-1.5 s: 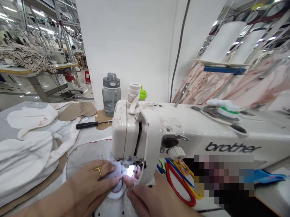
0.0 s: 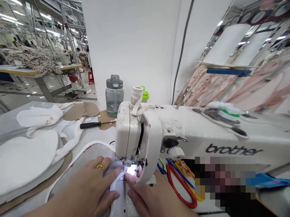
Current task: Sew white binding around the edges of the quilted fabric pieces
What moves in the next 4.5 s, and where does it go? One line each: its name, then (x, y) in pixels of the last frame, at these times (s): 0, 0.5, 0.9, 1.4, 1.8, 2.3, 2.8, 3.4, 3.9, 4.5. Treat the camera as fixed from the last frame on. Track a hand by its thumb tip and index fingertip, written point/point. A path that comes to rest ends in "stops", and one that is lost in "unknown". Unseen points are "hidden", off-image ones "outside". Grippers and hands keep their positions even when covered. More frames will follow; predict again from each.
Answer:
grey quilted fabric piece with white binding: (88, 178) (97, 188) (101, 189) (108, 190) (108, 185) (104, 180) (105, 169) (105, 158) (105, 153) (103, 152)
left hand: (112, 186)/(121, 172) (110, 202)/(121, 176) unknown
right hand: (131, 191)/(126, 179) (128, 198)/(125, 188) (130, 201)/(130, 195) (138, 182)/(135, 185) (136, 185)/(134, 184) (134, 187)/(133, 186) (135, 189)/(129, 188) (130, 192)/(125, 182) (132, 187)/(128, 184) (132, 189)/(127, 182)

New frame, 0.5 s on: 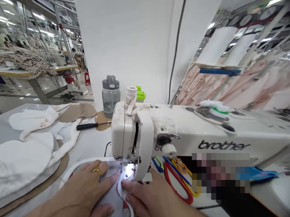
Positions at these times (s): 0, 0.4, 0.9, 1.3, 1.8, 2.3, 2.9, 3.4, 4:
grey quilted fabric piece with white binding: (95, 190) (99, 191) (106, 192) (106, 186) (102, 181) (103, 170) (103, 159) (103, 155) (100, 154)
right hand: (127, 198)/(123, 189) (128, 201)/(129, 195) (136, 182)/(133, 185) (134, 185)/(132, 185) (132, 187)/(131, 186) (133, 189)/(128, 188) (128, 192)/(124, 182) (130, 187)/(126, 185) (130, 189)/(125, 183)

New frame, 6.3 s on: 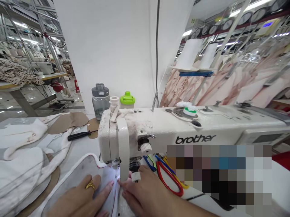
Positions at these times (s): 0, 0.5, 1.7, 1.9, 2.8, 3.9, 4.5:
grey quilted fabric piece with white binding: (82, 187) (84, 193) (88, 173) (87, 173) (86, 171) (84, 196) (83, 197)

